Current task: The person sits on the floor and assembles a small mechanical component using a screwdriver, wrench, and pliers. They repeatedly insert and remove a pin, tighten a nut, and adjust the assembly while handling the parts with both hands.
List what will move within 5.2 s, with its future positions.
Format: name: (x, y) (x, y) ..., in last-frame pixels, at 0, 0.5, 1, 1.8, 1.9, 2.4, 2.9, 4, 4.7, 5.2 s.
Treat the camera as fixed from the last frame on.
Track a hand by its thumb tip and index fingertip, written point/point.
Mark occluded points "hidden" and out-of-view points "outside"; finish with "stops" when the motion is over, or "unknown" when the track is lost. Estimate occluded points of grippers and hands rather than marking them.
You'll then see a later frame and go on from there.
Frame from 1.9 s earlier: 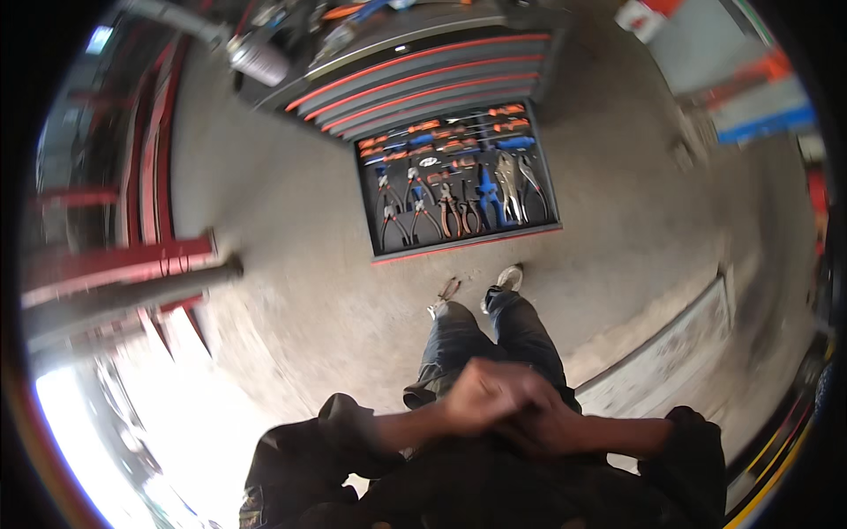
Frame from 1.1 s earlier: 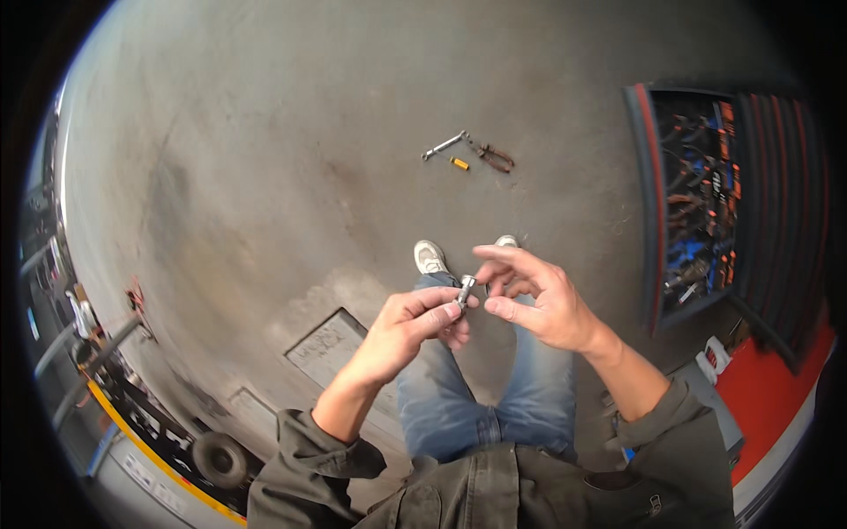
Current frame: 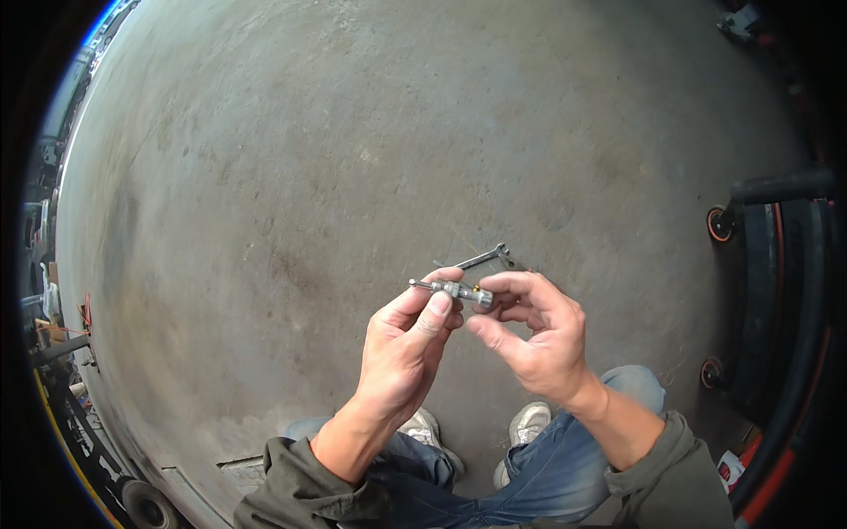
small metal valve assembly with pin: (457, 291) (465, 287) (470, 286) (502, 282) (506, 288) (518, 293) (495, 279) (474, 366) (491, 370) (498, 373)
left hand: (443, 294)/(457, 269) (457, 293)/(465, 268) (460, 292)/(473, 266) (498, 296)/(498, 261) (506, 303)/(503, 267) (504, 290)/(520, 278) (485, 255)/(508, 270) (466, 364)/(476, 375) (488, 370)/(496, 380) (497, 372)/(508, 376)
right hand: (475, 315)/(483, 287) (484, 316)/(475, 314) (488, 308)/(483, 306) (508, 301)/(504, 279) (509, 303)/(502, 280) (551, 289)/(513, 328) (500, 284)/(495, 301) (471, 360)/(471, 378) (492, 369)/(489, 388) (503, 371)/(498, 386)

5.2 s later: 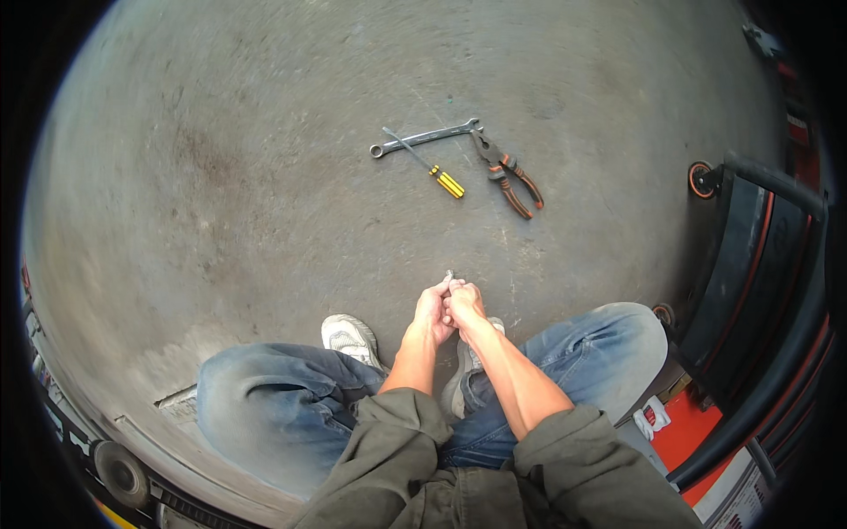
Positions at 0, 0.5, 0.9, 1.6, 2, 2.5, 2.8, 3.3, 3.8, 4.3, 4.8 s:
small metal valve assembly with pin: (449, 278) (451, 277) (448, 279) (453, 172) (518, 195) (535, 227) (525, 217) (541, 204) (543, 189) (554, 176) (546, 160)
left hand: (447, 277)/(460, 283) (448, 276)/(455, 280) (443, 271)/(454, 277) (448, 162)/(461, 195) (468, 140)/(484, 158) (502, 200)/(504, 178) (501, 215)/(487, 163) (527, 210)/(506, 146) (534, 196)/(518, 131) (529, 164)/(514, 127) (533, 169)/(520, 99)
right hand: (455, 275)/(447, 293) (452, 278)/(442, 292) (447, 278)/(443, 287) (503, 178)/(501, 151) (546, 232)/(557, 192) (561, 268)/(570, 239) (547, 255)/(560, 219) (539, 275)/(558, 244) (583, 214)/(542, 225) (577, 213)/(591, 191) (575, 200)/(559, 176)

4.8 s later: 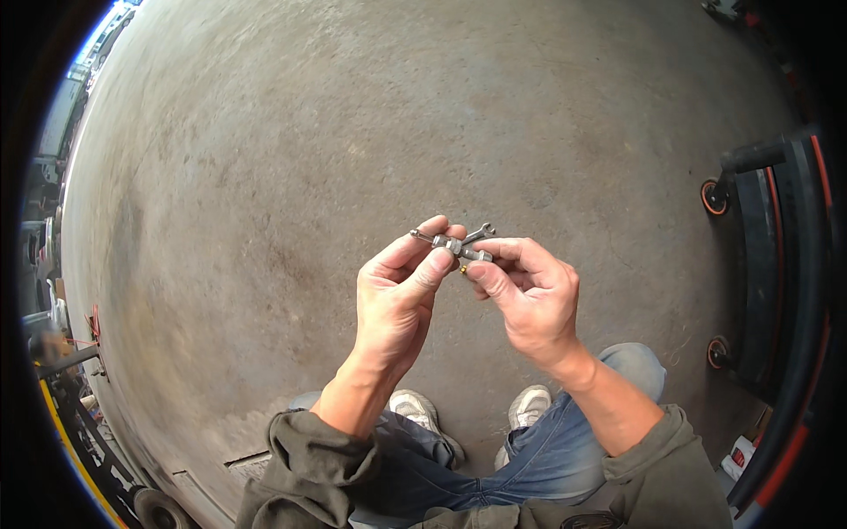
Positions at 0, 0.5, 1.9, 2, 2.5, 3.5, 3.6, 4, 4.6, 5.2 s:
small metal valve assembly with pin: (457, 247) (468, 255) (466, 243) (468, 245) (475, 248) (478, 255) (483, 254) (483, 259) (523, 386) hidden
left hand: (443, 255)/(441, 218) (455, 264)/(454, 227) (454, 247)/(458, 216) (455, 249)/(458, 218) (459, 252)/(460, 220) (473, 252)/(477, 237) (481, 259)/(479, 236) (480, 266)/(476, 236) (507, 404)/(480, 323) unknown
right hand: (472, 264)/(475, 254) (502, 253)/(476, 273) (491, 252)/(490, 262) (491, 252)/(488, 268) (503, 245)/(487, 265) (499, 249)/(503, 270) (503, 243)/(504, 265) (502, 255)/(501, 263) (588, 356)/(524, 397) unknown

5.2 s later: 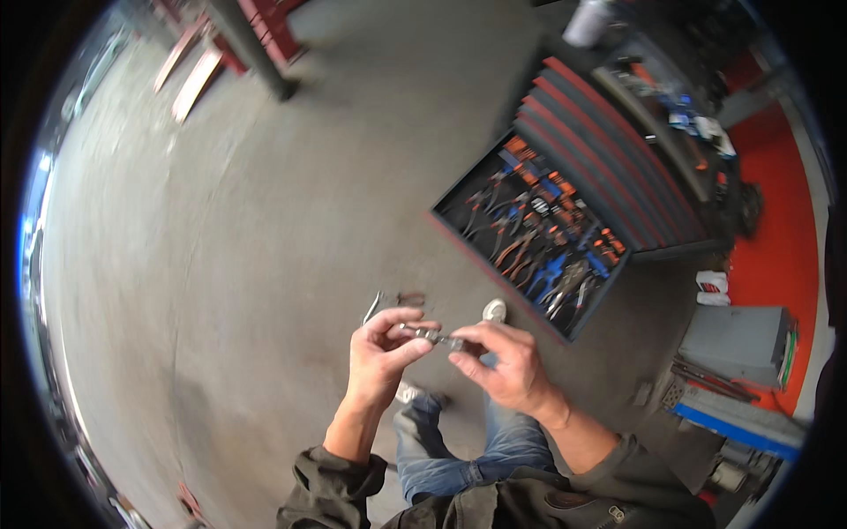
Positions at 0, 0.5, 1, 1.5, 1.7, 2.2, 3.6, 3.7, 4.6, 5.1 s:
small metal valve assembly with pin: (437, 337) (652, 185) (684, 207) (679, 207) (672, 200) (636, 170) (356, 416) (343, 428) (326, 447) (352, 449)
blue spray gun body: (678, 108) (678, 108) (670, 108) (686, 99) (675, 88) (587, 137) (291, 461) (283, 462) (313, 458) (284, 453)
left hand: (426, 344)/(417, 311) (654, 178)/(644, 158) (654, 114)/(654, 94) (667, 106)/(670, 90) (658, 110)/(652, 91) (602, 184)/(586, 183) (298, 467)/(304, 444) (296, 468)/(302, 444) (342, 477)/(346, 461) (313, 458)/(308, 445)
right hand: (454, 355)/(457, 336) (661, 198)/(646, 206) (691, 214)/(682, 219) (687, 218)/(678, 221) (682, 213)/(672, 218) (651, 177)/(645, 179) (369, 430)/(372, 413) (358, 441)/(357, 424) (342, 458)/(337, 444) (364, 443)/(364, 470)

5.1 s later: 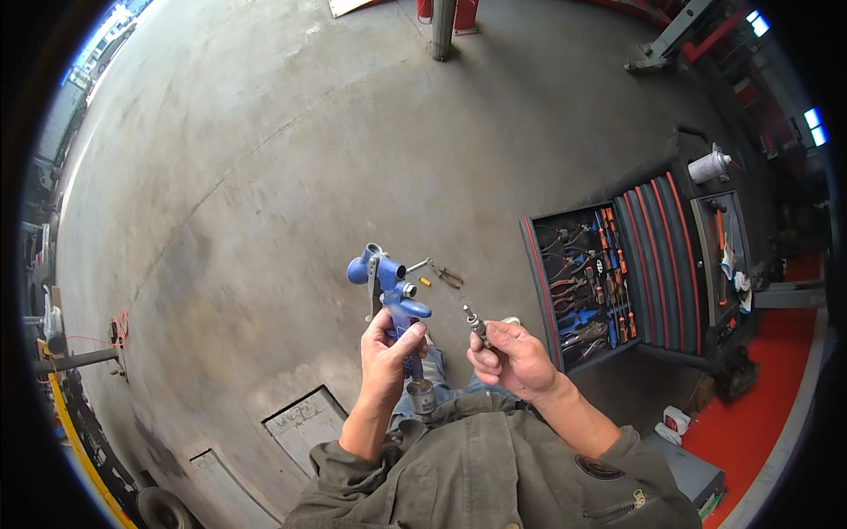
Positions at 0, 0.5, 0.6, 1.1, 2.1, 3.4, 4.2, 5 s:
small metal valve assembly with pin: (476, 325) (462, 305) (459, 293) (442, 284) (453, 270) (456, 259) (440, 268) (425, 276)
blue spray gun body: (398, 308) (373, 318) (376, 315) (376, 291) (377, 302) stops
left hand: (423, 324)/(415, 314) (388, 326)/(384, 325) (387, 321)/(384, 319) (381, 298)/(373, 296) (371, 303)/(367, 301) (373, 293)/(366, 290) (417, 276)/(417, 273) (421, 278)/(420, 274)
right hand: (492, 323)/(472, 346) (447, 309)/(440, 308) (442, 300)/(437, 298) (438, 288)/(438, 286) (452, 270)/(453, 266) (455, 260)/(455, 257) (439, 269)/(439, 266) (431, 280)/(428, 273)

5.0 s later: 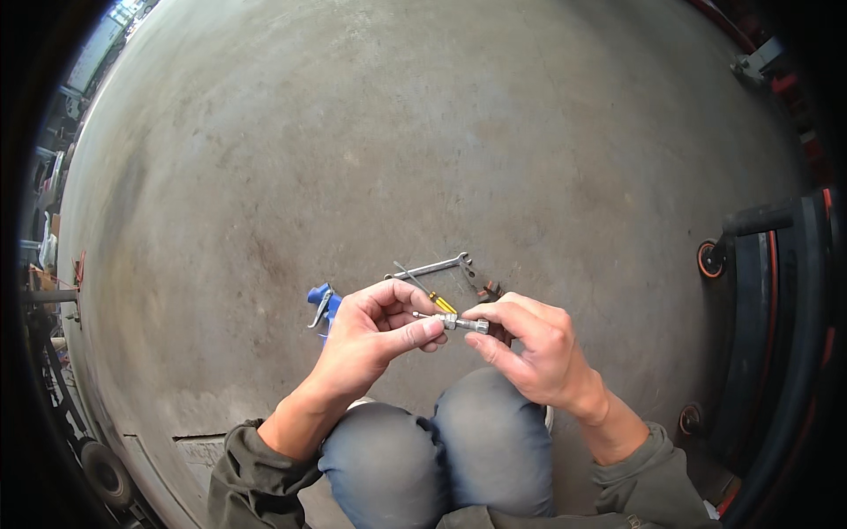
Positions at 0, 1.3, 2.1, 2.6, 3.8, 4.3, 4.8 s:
small metal valve assembly with pin: (455, 323) (395, 510) (372, 496) (357, 487) (419, 394) (409, 400) (410, 401)
left hand: (438, 326)/(439, 310) (387, 519)/(355, 507) (350, 470)/(349, 454) (344, 491)/(351, 473) (366, 417)/(360, 351) (393, 412)/(386, 385) (398, 414)/(390, 390)
right hand: (474, 339)/(471, 311) (403, 513)/(441, 496) (357, 481)/(406, 503) (379, 502)/(415, 484) (427, 416)/(439, 407) (425, 413)/(430, 399) (428, 406)/(418, 390)

